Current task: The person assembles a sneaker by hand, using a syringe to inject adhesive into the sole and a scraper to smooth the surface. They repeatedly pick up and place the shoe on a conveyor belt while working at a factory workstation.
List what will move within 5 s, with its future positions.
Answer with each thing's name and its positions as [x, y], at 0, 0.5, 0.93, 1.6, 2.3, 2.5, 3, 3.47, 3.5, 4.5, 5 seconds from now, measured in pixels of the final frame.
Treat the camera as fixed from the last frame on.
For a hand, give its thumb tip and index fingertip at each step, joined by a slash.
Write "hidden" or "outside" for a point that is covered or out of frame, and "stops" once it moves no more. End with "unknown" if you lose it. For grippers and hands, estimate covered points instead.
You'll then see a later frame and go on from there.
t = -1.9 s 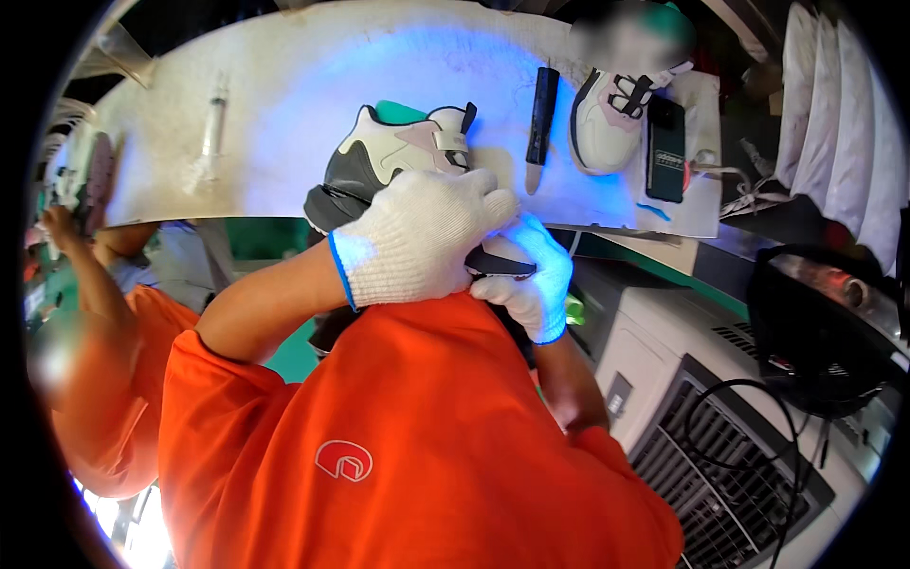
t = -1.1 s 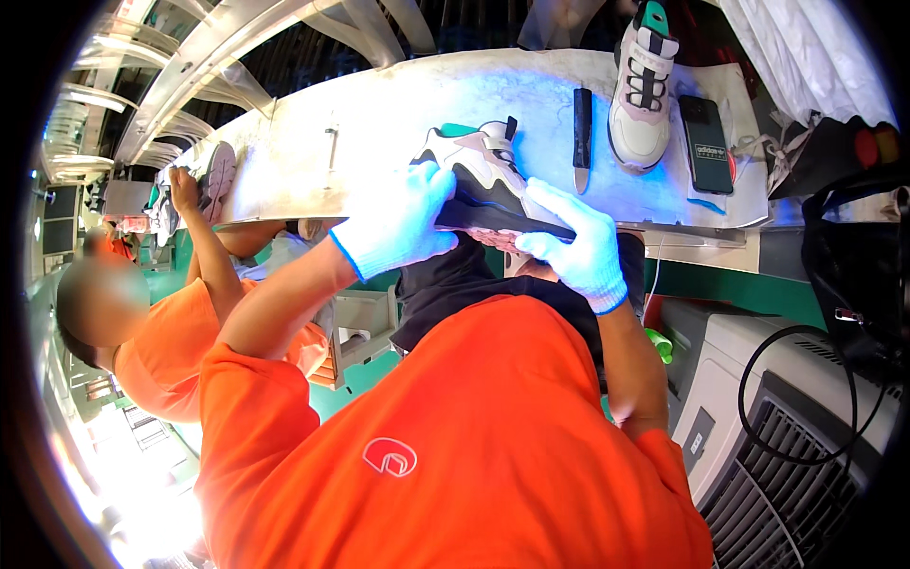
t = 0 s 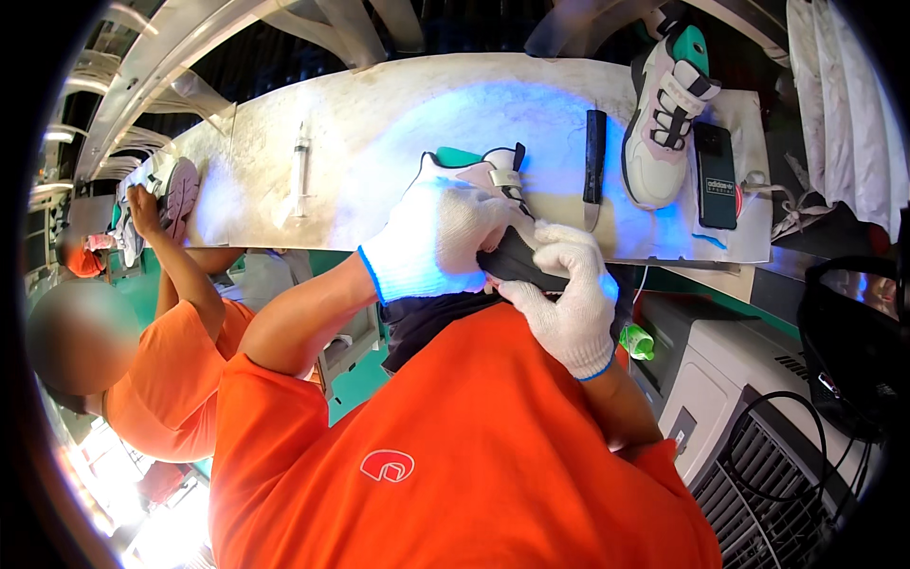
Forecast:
white and gray sneaker on green last: [486, 199] [488, 191] [475, 221] [512, 195] [534, 186] [529, 223] [498, 183] [482, 302] [482, 313] stops
left hand: [479, 274]/[478, 242] [482, 271]/[486, 234] [441, 175]/[450, 136] [439, 272]/[457, 163] [493, 250]/[470, 137] [480, 276]/[481, 155] [445, 199]/[457, 52] [492, 355]/[465, 263] [492, 360]/[469, 275] [483, 368]/[463, 346] [478, 365]/[458, 344]
right hand: [508, 282]/[541, 252] [510, 276]/[541, 199] [541, 222]/[572, 186] [572, 131]/[519, 128] [616, 207]/[567, 84] [638, 234]/[601, 88] [544, 245]/[550, 189] [496, 403]/[494, 357] [496, 404]/[494, 358] [492, 380]/[500, 350] [482, 369]/[495, 346]

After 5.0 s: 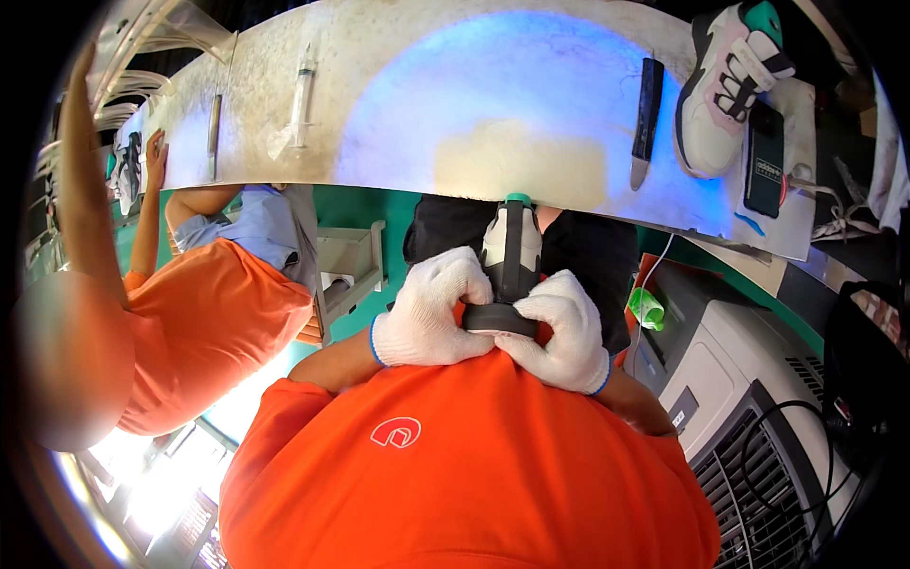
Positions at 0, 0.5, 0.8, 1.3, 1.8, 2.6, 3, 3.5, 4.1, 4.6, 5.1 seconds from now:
white and gray sneaker on green last: [508, 270] [507, 268] [509, 269] [508, 269] [514, 270] [542, 248] [553, 241] [431, 228] [400, 181] [385, 165] [377, 178]
black-handled scraper knife: [646, 122] [646, 122] [646, 122] [646, 122] [646, 122] [646, 122] [646, 122] [646, 122] [596, 84] [475, 114] [434, 160]
left hand: [494, 326]/[476, 301] [496, 329]/[475, 295] [500, 322]/[477, 278] [505, 328]/[494, 216] [514, 327]/[512, 214] [538, 352]/[531, 268] [547, 342]/[543, 290] [447, 312]/[333, 197] [402, 264]/[305, 143] [421, 261]/[314, 128] [425, 256]/[327, 147]
right hand: [499, 331]/[519, 308] [502, 329]/[523, 302] [505, 326]/[528, 296] [506, 329]/[543, 277] [510, 334]/[553, 221] [516, 374]/[610, 194] [510, 373]/[631, 207] [589, 147]/[665, 89] [569, 75]/[582, 64] outside/[479, 41] [549, 18]/[468, 78]

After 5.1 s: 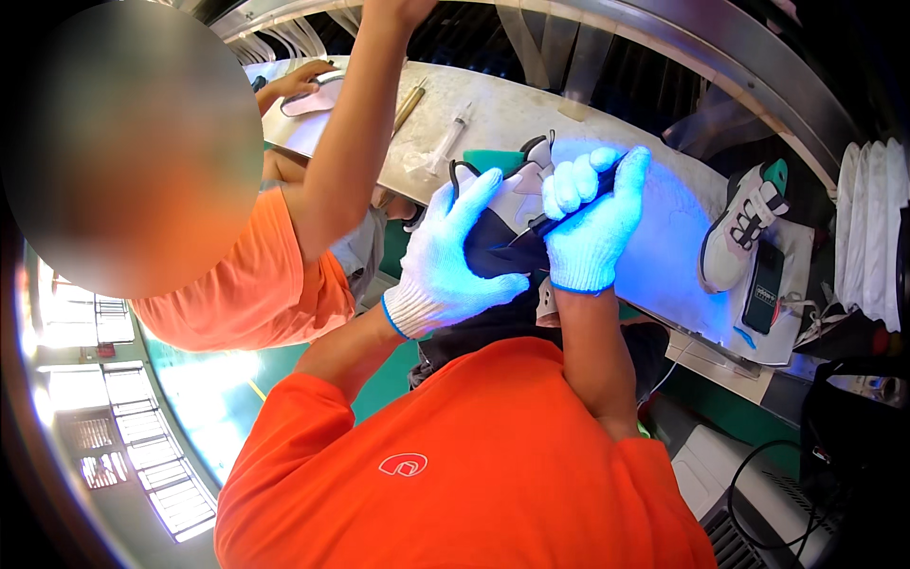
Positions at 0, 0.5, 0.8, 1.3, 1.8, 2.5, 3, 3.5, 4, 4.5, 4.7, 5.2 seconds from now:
white and gray sneaker on green last: [512, 211] [509, 215] [515, 215] [509, 210] [509, 206] [503, 206] [524, 201] [519, 203] [532, 202] [534, 206] [545, 203] [635, 203]
black-handled scraper knife: [562, 211] [538, 222] [604, 222] [586, 212] [575, 215] [572, 205] [646, 197] [537, 162] [543, 158] [548, 160] [598, 162] [624, 168]
left hand: [516, 281]/[489, 174] [511, 286]/[488, 187] [503, 284]/[480, 188] [497, 277]/[468, 183] [496, 270]/[478, 181] [503, 260]/[470, 157] [501, 232]/[485, 165] [515, 222]/[487, 175] [535, 245]/[530, 177] [531, 248]/[534, 184] [528, 248]/[529, 177] [611, 256]/[634, 168]
right hand: [647, 153]/[601, 170] [627, 135]/[583, 163] [680, 154]/[645, 177] [670, 161]/[616, 168] [645, 155]/[597, 169] [625, 163]/[576, 180] [685, 100]/[657, 111] [521, 96]/[520, 112] [517, 98]/[515, 116] [523, 104]/[531, 116] [601, 85]/[602, 109] [658, 184]/[650, 184]

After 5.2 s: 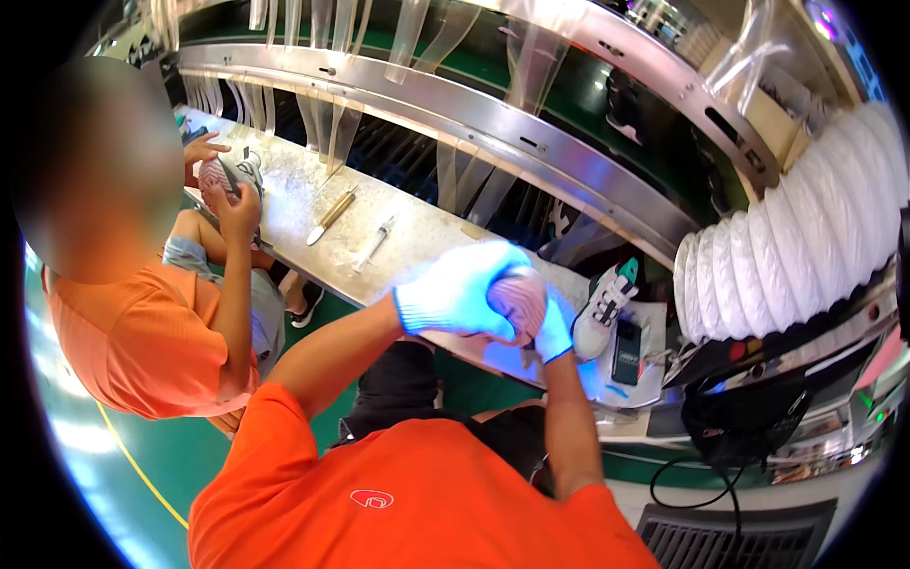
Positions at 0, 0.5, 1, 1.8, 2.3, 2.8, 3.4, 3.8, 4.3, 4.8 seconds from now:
white and gray sneaker on green last: [518, 302] [462, 305] [485, 315] [484, 310] [482, 313] [486, 320] [485, 326] [487, 318] [478, 325] [472, 323]
black-handled scraper knife: [507, 277] [527, 283] [532, 321] [523, 309] [519, 312] [530, 315] [523, 333] [516, 323] [519, 367] [514, 357]
left hand: [508, 333]/[524, 274] [416, 346]/[437, 271] [464, 343]/[504, 273] [467, 349]/[502, 276] [462, 348]/[509, 280] [468, 349]/[503, 301] [468, 351]/[501, 308] [470, 351]/[502, 301] [465, 359]/[504, 309] [459, 362]/[495, 320]
right hand: [532, 289]/[526, 290] [499, 288]/[506, 290] [505, 294]/[510, 306] [572, 282]/[539, 286] [579, 287]/[549, 296] [573, 268]/[549, 285] [574, 294]/[545, 310] [561, 278]/[544, 292] [486, 371]/[509, 329] [484, 365]/[489, 341]

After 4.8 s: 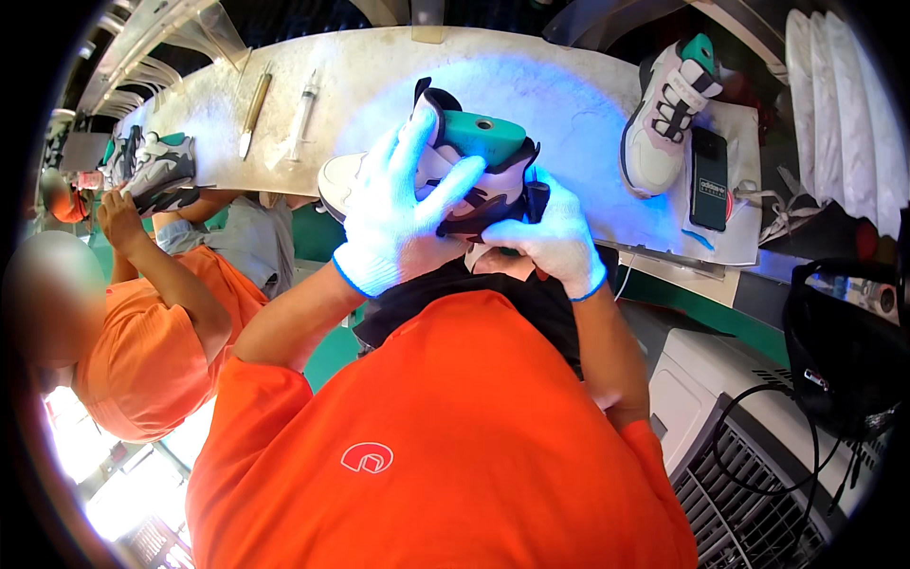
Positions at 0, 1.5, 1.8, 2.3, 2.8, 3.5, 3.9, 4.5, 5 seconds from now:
white and gray sneaker on green last: [455, 171] [451, 157] [452, 160] [454, 164] [456, 167] [438, 172] [432, 194] [425, 196] [421, 195]
black-handled scraper knife: [536, 206] [537, 188] [539, 191] [521, 220] [518, 226] [518, 203] [513, 214] [512, 207] [512, 188]
left hand: [456, 229]/[481, 162] [445, 213]/[413, 127] [455, 209]/[414, 129] [456, 218]/[409, 124] [455, 217]/[409, 126] [463, 197]/[422, 124] [430, 251]/[416, 183] [419, 296]/[411, 204] [429, 292]/[418, 205]
right hand: [489, 231]/[494, 186] [476, 215]/[514, 171] [480, 212]/[511, 174] [559, 135]/[544, 158] [575, 143]/[553, 163] [554, 133]/[534, 160] [526, 146]/[502, 171] [511, 139]/[479, 151] [470, 165]/[460, 166]

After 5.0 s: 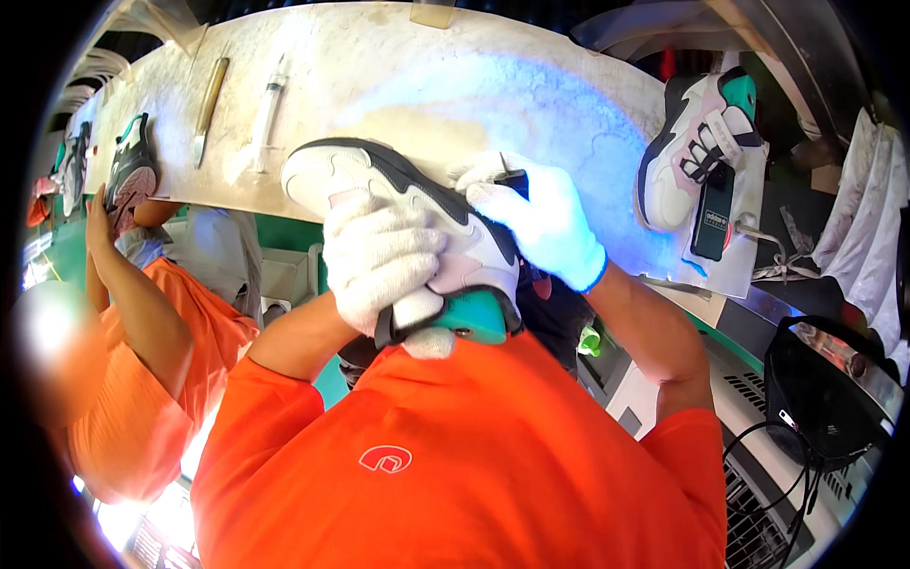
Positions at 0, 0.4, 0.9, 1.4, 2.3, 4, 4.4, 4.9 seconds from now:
white and gray sneaker on green last: [424, 235] [418, 236] [410, 238] [402, 240] [378, 212] [448, 214] [446, 217] [469, 202]
black-handled scraper knife: [523, 220] [521, 238] [502, 240] [384, 146] [366, 136] [531, 110] [530, 109] [520, 101]
left hand: [446, 359]/[428, 259] [433, 358]/[417, 257] [443, 353]/[426, 281] [447, 352]/[427, 283] [464, 344]/[449, 261] [329, 288]/[355, 188] [351, 293]/[365, 191] [460, 267]/[408, 147]
right hand: [477, 192]/[462, 187] [454, 184]/[425, 180] [406, 175]/[415, 186] [291, 76]/[310, 118] [272, 149]/[309, 153] [567, 171]/[561, 142] [567, 185]/[566, 153] [540, 164]/[537, 142]

